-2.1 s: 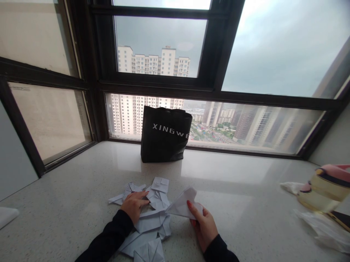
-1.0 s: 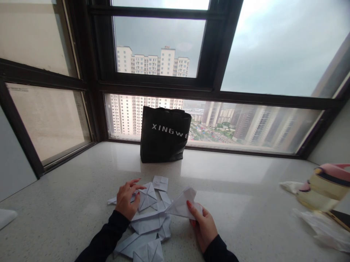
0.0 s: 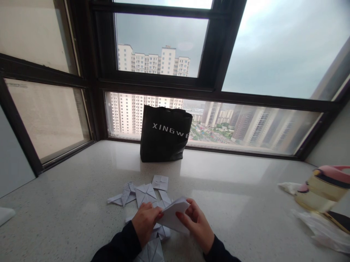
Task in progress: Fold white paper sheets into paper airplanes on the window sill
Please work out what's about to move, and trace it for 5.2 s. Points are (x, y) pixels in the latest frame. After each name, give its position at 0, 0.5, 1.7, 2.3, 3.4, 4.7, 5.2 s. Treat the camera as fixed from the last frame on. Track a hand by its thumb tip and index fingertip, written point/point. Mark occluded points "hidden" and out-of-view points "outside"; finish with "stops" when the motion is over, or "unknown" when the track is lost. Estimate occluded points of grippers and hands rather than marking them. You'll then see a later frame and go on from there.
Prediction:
white paper airplane: (175, 215) (192, 187) (195, 177) stops
long folded white paper: (151, 223) (151, 223) (151, 223) (151, 223) (158, 223) (168, 210) (175, 201)
long folded white paper: (139, 243) (139, 243) (139, 243) (139, 243) (139, 243) (139, 243) (146, 224)
left hand: (161, 213)/(162, 219) (163, 214)/(167, 202) (152, 204)/(155, 192) (153, 205)/(156, 194) (158, 214)/(154, 213) (155, 203)/(155, 200) (156, 215)/(147, 214)
right hand: (179, 214)/(178, 205) (194, 185)/(197, 190) (200, 175)/(203, 170) (200, 182)/(198, 184) (173, 216)/(170, 205) (181, 206)/(179, 210) (189, 199)/(186, 201)

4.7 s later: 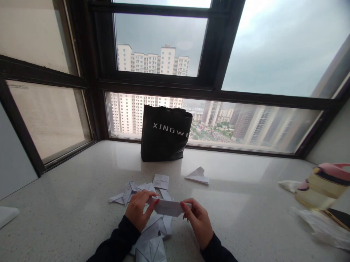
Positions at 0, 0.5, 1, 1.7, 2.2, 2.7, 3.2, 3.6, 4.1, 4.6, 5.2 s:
long folded white paper: (169, 208) (176, 199) (174, 193) hidden hidden (172, 208) (171, 210) (171, 211) (172, 209) hidden hidden
long folded white paper: (149, 233) (148, 222) (147, 200) (167, 227) (168, 222) (167, 213) (167, 216) (167, 216) (167, 216) (166, 220) (166, 220)
left hand: (156, 202)/(157, 199) (157, 214)/(148, 213) (149, 191)/(151, 186) (168, 220)/(172, 213) (167, 220)/(169, 218) (159, 213)/(155, 213) (158, 215)/(156, 215) (159, 213)/(153, 216) (158, 213)/(154, 219) (159, 215)/(155, 220) (158, 216)/(154, 221)
right hand: (182, 205)/(180, 208) (190, 197)/(187, 200) (187, 200)/(184, 196) (178, 214)/(174, 223) (172, 219)/(173, 225) (178, 210)/(175, 210) (176, 213)/(175, 213) (174, 213)/(172, 213) (175, 213)/(172, 204) (175, 213)/(170, 212) (175, 212)/(171, 211)

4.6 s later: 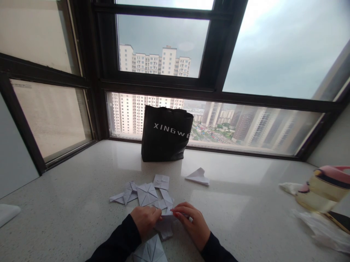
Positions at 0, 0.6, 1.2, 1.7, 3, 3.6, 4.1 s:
long folded white paper: (166, 221) (166, 220) (163, 213) (163, 214) (168, 217) stops
long folded white paper: (118, 199) (118, 199) (122, 198) (123, 201) (163, 210) (168, 210) (166, 211)
small pointed folded white paper: (131, 192) (131, 192) (131, 192) (132, 191) (126, 254) stops
left hand: (159, 216)/(155, 220) (158, 216)/(154, 221) (121, 195)/(121, 191) (124, 197)/(120, 195) (162, 216)/(162, 212) (158, 213)/(159, 213) (158, 211)/(153, 215)

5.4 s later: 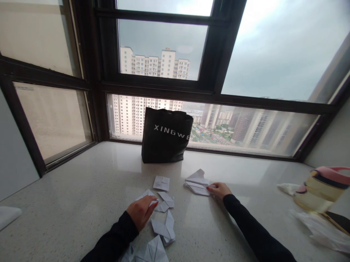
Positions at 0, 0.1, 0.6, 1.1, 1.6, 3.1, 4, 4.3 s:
square folded white paper: (147, 194) (147, 194) (147, 194) (147, 194) (147, 194) (147, 194) (150, 201) (153, 201)
left hand: (155, 206)/(158, 202) (155, 206)/(158, 202) (154, 205)/(157, 202) (154, 205)/(156, 202) (154, 204)/(157, 202) (154, 204)/(156, 202) (152, 205)/(142, 201) (150, 206)/(145, 200)
right hand: (208, 186)/(209, 187) (209, 186)/(209, 187) (211, 184)/(214, 183) (212, 181)/(212, 179) (212, 181)/(212, 180) (211, 180)/(213, 182) (173, 222)/(170, 219) (174, 216)/(171, 213)

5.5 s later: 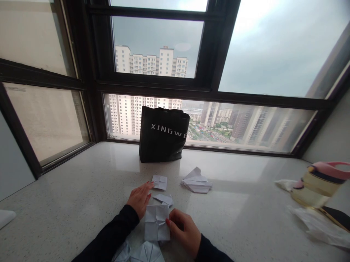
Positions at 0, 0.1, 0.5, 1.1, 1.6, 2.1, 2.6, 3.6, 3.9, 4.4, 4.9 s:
square folded white paper: (157, 222) (157, 222) (159, 218) (163, 207) (162, 211) (162, 209) (151, 198) hidden hidden hidden hidden
square folded white paper: (159, 183) (159, 183) (159, 183) (158, 188) (157, 194) hidden hidden hidden hidden hidden hidden
square folded white paper: (148, 253) (148, 253) (148, 253) (148, 253) (148, 253) (148, 253) (150, 252) (162, 208) (163, 203) (159, 206) (160, 205)
left hand: (148, 196)/(155, 188) (150, 194)/(157, 188) (156, 179)/(155, 175) unknown
right hand: (166, 220)/(170, 228) (166, 220)/(170, 228) (168, 217)/(171, 224) (174, 208)/(175, 216) (173, 209)/(174, 217) (172, 210)/(175, 218) (152, 256)/(163, 239) (176, 215)/(167, 206) (175, 215)/(168, 201) (165, 223)/(163, 208) (167, 225)/(163, 210)

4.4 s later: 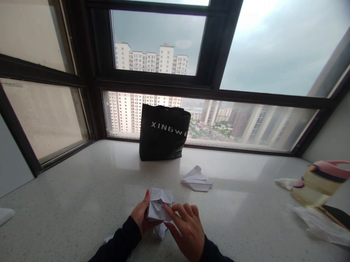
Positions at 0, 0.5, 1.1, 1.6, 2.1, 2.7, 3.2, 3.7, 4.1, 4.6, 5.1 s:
square folded white paper: (160, 205) (161, 203) (165, 205) (165, 208) (163, 206) (164, 207) (163, 205) (165, 205) (167, 213) (167, 215) (196, 208)
left hand: (151, 192)/(160, 199) (160, 210)/(160, 198) (166, 213)/(166, 204) (162, 215)/(165, 204) (160, 211)/(161, 199) (161, 220)/(158, 192) (164, 210)/(156, 189) (163, 213)/(164, 209) (167, 216)/(166, 212) (168, 218)/(164, 212) (165, 213)/(166, 199)
right hand: (166, 222)/(163, 206) (167, 223)/(164, 208) (172, 208)/(174, 213) (172, 212)/(172, 214) (172, 210)/(170, 211) (173, 208)/(171, 209) (172, 210)/(170, 211) (172, 209)/(174, 215) (172, 209)/(176, 216) (173, 208)/(177, 217) (200, 202)/(206, 211)

